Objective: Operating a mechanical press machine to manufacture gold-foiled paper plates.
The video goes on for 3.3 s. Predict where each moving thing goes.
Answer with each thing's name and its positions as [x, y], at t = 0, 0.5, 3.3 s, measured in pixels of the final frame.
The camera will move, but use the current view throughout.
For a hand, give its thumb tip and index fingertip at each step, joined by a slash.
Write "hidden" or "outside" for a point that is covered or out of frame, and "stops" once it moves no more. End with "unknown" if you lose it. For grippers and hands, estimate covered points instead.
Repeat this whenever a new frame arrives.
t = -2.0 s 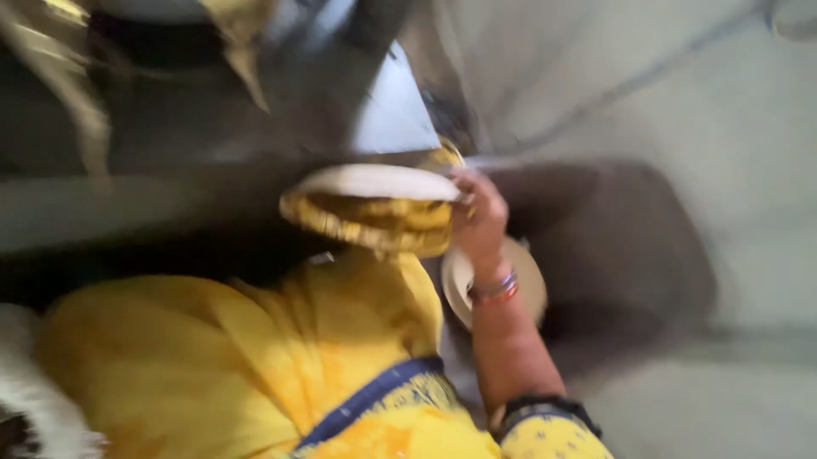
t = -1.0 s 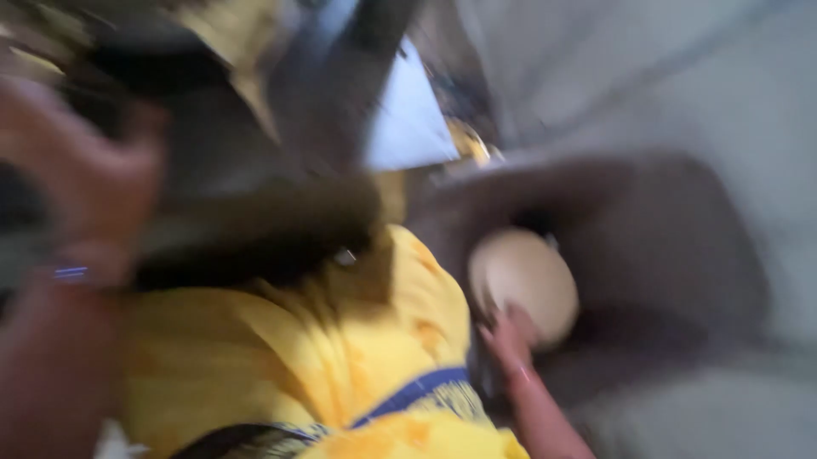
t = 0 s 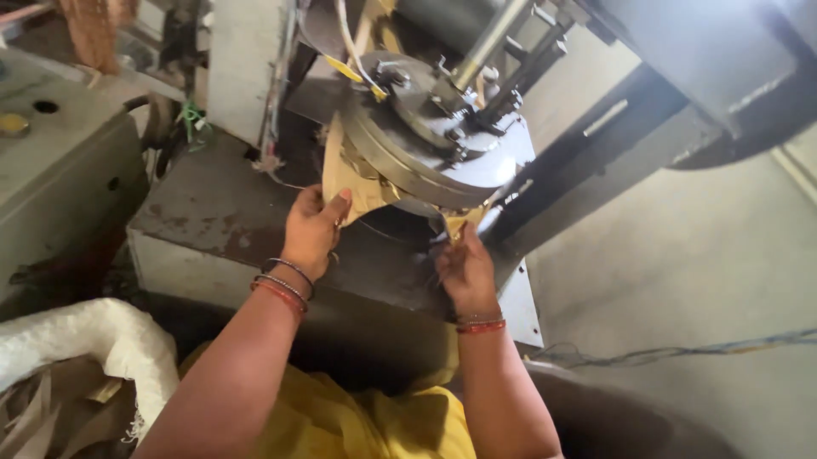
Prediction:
left hand: [344, 191]/[342, 190] [344, 197]/[345, 192] [181, 269]/[178, 260]
right hand: [469, 225]/[459, 227] [458, 228]/[455, 237] outside

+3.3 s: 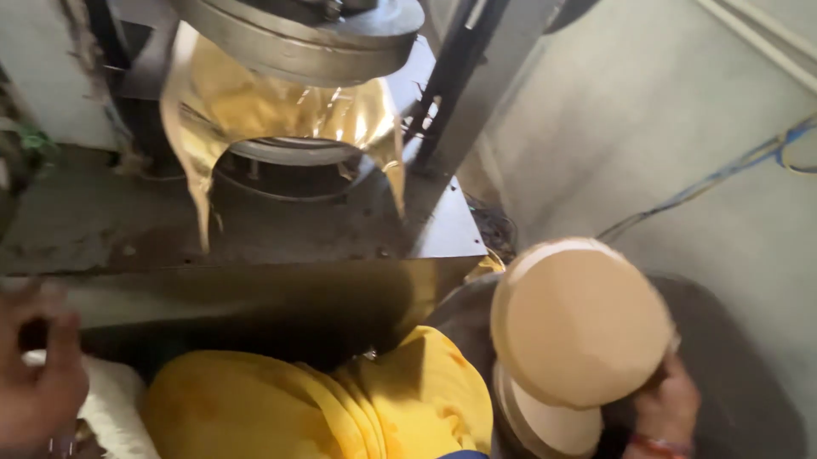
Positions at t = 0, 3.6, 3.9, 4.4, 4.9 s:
gold-foiled paper plate: [583, 324] [540, 369] stops
gold foil paper sheet: [287, 108] [264, 109] [252, 114] [242, 120] [238, 122]
left hand: [60, 328]/[50, 321] [161, 145]/[155, 155] [163, 145]/[155, 154] [188, 126]/[183, 133] [206, 134]/[206, 137]
right hand: [669, 347]/[657, 328] [329, 377]/[322, 331] [395, 185]/[398, 170] [380, 146]/[362, 143] [370, 153]/[367, 162]

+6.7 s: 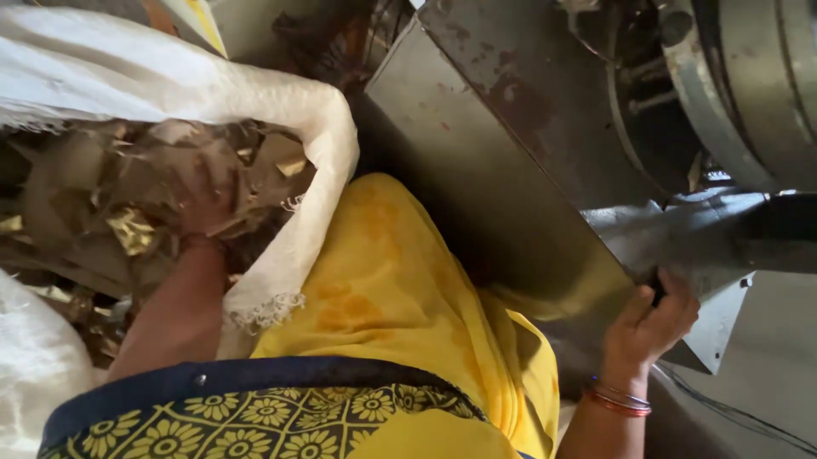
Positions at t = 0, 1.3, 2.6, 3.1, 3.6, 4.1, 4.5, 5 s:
gold foil paper sheet: hidden hidden hidden outside [759, 91] [774, 85] [766, 65] [749, 60]
right hand: [647, 284]/[662, 274] [596, 285]/[677, 272] [794, 195]/[813, 191] outside unknown

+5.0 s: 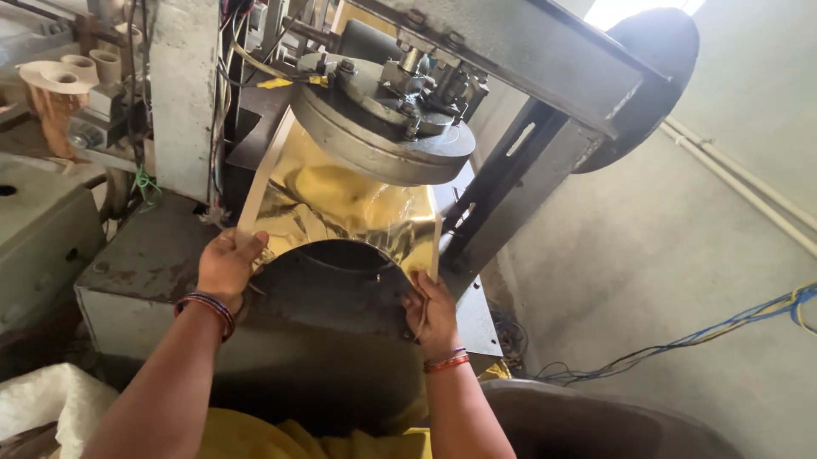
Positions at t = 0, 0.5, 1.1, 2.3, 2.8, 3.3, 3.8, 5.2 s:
gold foil paper sheet: [342, 208] [346, 213] [337, 212] [334, 220] [317, 226] [326, 221] [305, 374] outside
left hand: [264, 235]/[265, 235] [267, 238]/[267, 241] [262, 238]/[264, 243] [269, 230]/[269, 231] [278, 230]/[275, 236] [285, 225]/[284, 229] [272, 410]/[282, 389] outside
right hand: [424, 274]/[422, 270] [422, 274]/[422, 271] [416, 270]/[416, 270] [420, 266]/[419, 263] [411, 265]/[410, 265] [410, 258]/[410, 259] [350, 397]/[339, 393] [459, 313]/[464, 304]

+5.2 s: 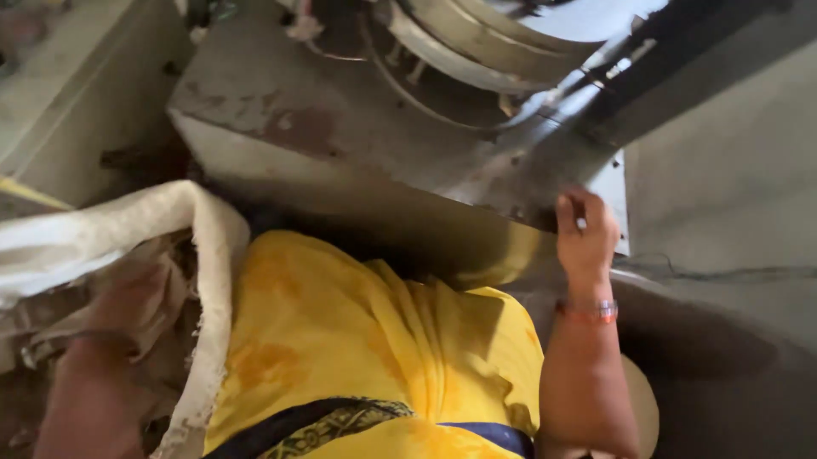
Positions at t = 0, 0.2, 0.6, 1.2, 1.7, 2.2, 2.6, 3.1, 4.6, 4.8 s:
gold-foiled paper plate: hidden hidden hidden hidden [506, 37] [517, 22] [436, 240] [437, 300] [402, 287] [411, 270]
left hand: [170, 280]/[168, 269] [128, 232]/[125, 210] [285, 199]/[294, 183] [290, 237]/[301, 228] [366, 187]/[373, 168] [490, 82]/[494, 47] [342, 294]/[364, 275] [416, 292]/[422, 258] [400, 302]/[411, 277] [404, 283]/[412, 246]
right hand: [558, 200]/[567, 190] [541, 187]/[562, 169] [537, 185]/[558, 169] [536, 186]/[557, 174] [536, 186]/[559, 174] [543, 194]/[567, 181] [535, 188]/[555, 177] [469, 287]/[464, 261] [463, 295]/[475, 253] [440, 308]/[447, 274]

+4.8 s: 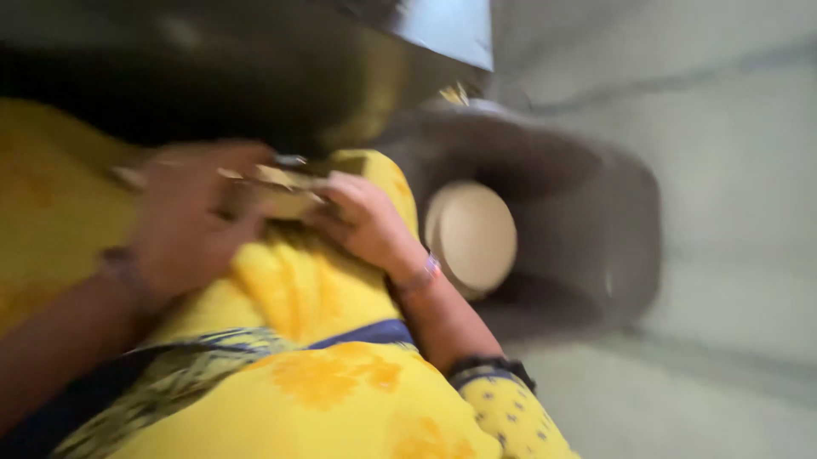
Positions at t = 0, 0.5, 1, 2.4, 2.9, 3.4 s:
gold-foiled paper plate: [262, 189] [516, 181] [482, 229] [510, 276] stops
left hand: [258, 206]/[256, 156] [230, 159]/[202, 93] [229, 130]/[206, 77] outside outside outside
right hand: [319, 224]/[319, 182] [552, 242]/[551, 228] [490, 276]/[492, 282] [410, 32]/[437, 12] [410, 34]/[434, 19] [409, 34]/[429, 21]

